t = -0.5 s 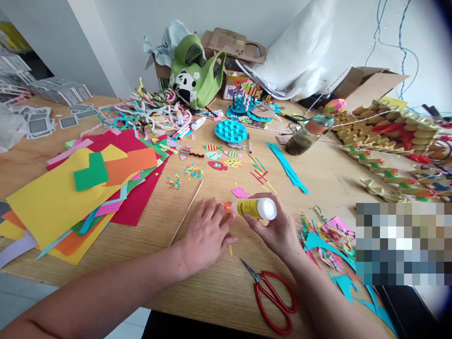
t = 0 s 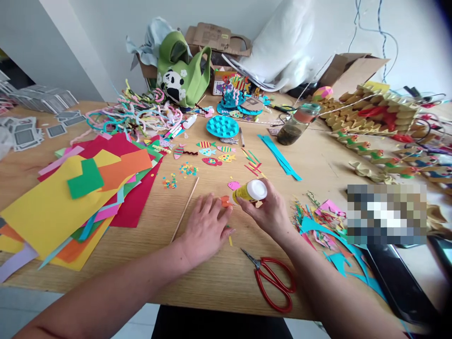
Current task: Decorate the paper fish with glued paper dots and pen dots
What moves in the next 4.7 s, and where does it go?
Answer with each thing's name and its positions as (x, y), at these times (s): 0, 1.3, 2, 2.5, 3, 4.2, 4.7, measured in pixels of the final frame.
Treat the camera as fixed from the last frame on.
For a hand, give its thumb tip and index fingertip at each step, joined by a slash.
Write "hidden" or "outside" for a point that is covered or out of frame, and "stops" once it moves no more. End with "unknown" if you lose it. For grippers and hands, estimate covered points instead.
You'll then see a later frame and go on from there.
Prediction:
right hand: (237, 197)/(251, 193) (236, 199)/(246, 192) (239, 197)/(249, 193) (240, 196)/(250, 192) (240, 197)/(252, 193) (250, 184)/(256, 187) (249, 185)/(256, 186)

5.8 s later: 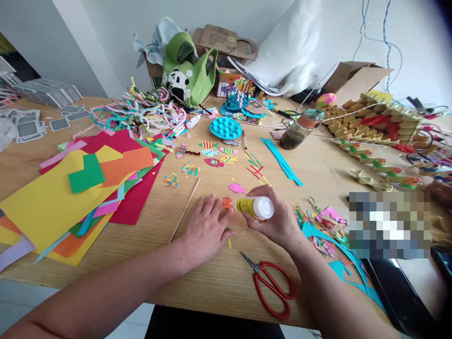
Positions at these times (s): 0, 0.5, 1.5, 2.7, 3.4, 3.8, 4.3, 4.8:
glue bottle with yellow label: (254, 207) (246, 214) (255, 206) (246, 219) (249, 217) (249, 215) (248, 219) (252, 218)
right hand: (245, 211)/(250, 198) (244, 221)/(241, 206) (248, 211)/(251, 198) (248, 226)/(240, 212) (249, 224)/(241, 210) (247, 222)/(241, 207) (247, 226)/(239, 211) (250, 227)/(244, 211)

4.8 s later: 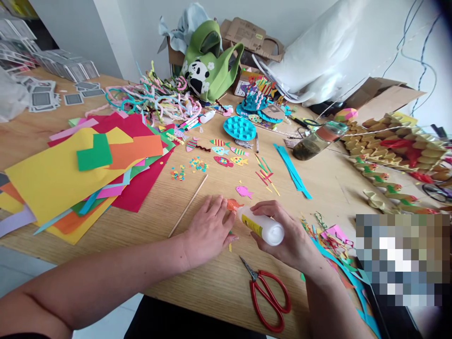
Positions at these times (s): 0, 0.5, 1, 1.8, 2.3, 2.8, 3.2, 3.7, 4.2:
right hand: (256, 233)/(253, 216) (253, 231)/(252, 214) (252, 231)/(252, 214) (250, 229)/(251, 213) (253, 228)/(256, 212) (253, 227)/(256, 213) (252, 225)/(256, 210) (253, 223)/(257, 207) (253, 227)/(257, 210)

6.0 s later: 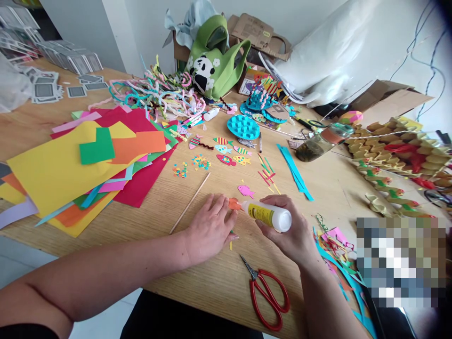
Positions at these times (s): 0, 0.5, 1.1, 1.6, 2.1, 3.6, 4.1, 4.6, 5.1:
glue bottle with yellow label: (266, 215) (264, 216) (261, 213) (281, 205) (316, 191) (293, 177) stops
right hand: (258, 219)/(264, 205) (255, 223)/(262, 206) (253, 220)/(259, 204) (274, 210)/(284, 198) (313, 192)/(318, 191) (291, 181)/(302, 175) (292, 171)/(281, 167) (271, 165)/(264, 165) (275, 148)/(271, 150)

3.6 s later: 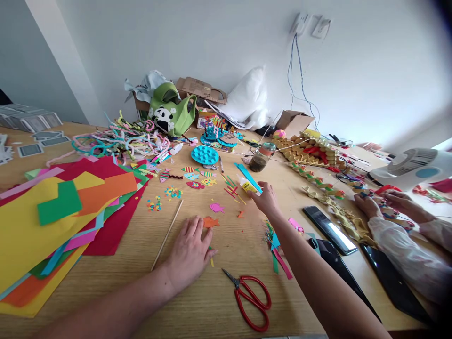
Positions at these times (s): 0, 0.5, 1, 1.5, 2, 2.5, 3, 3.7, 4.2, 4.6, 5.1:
long wooden skewer: (167, 235) (167, 235) (167, 235) (167, 235) (167, 235) (167, 235) (167, 235) (167, 235) (167, 235) (167, 235) (161, 216)
red-handled scissors: (247, 294) (247, 294) (247, 294) (247, 294) (247, 294) (247, 294) (245, 292) (248, 276) (253, 276) stops
right hand: (249, 191)/(256, 185) (246, 184)/(239, 182) (233, 182)/(228, 183) (231, 168)/(229, 170) (235, 168)/(239, 165) (294, 237)/(300, 249) (249, 295)/(247, 293) (250, 255)/(251, 257) (172, 232)/(175, 233) (164, 232)/(166, 235) (165, 211)/(165, 214)

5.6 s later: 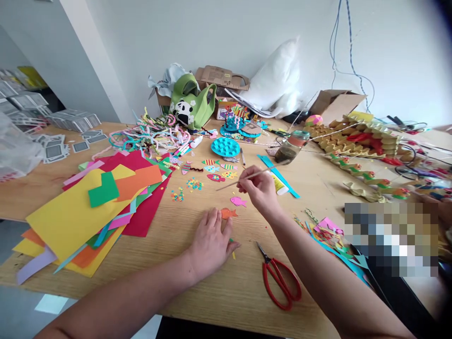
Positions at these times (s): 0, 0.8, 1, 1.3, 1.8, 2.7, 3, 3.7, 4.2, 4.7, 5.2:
long wooden skewer: (244, 179) (246, 179) (228, 165) (212, 163) (231, 163) (268, 135) (268, 131) (205, 189) (206, 189) (206, 188) (225, 162)
orange paper fish: (228, 214) (210, 204) stops
left hand: (238, 243)/(229, 219) (215, 219)/(206, 210) (215, 218)/(206, 208) (214, 220)/(204, 209) (212, 219)/(206, 208) (213, 224)/(210, 210) (213, 224)/(211, 209) (214, 225)/(207, 207) stops
right hand: (240, 180)/(240, 181) (234, 177)/(227, 175) (221, 163)/(217, 171) (206, 158)/(204, 168) (219, 160)/(217, 170) (243, 135)/(241, 137) (250, 130)/(247, 135) (206, 177)/(198, 180) (208, 180)/(202, 185) (209, 179)/(203, 183) (211, 163)/(205, 164)

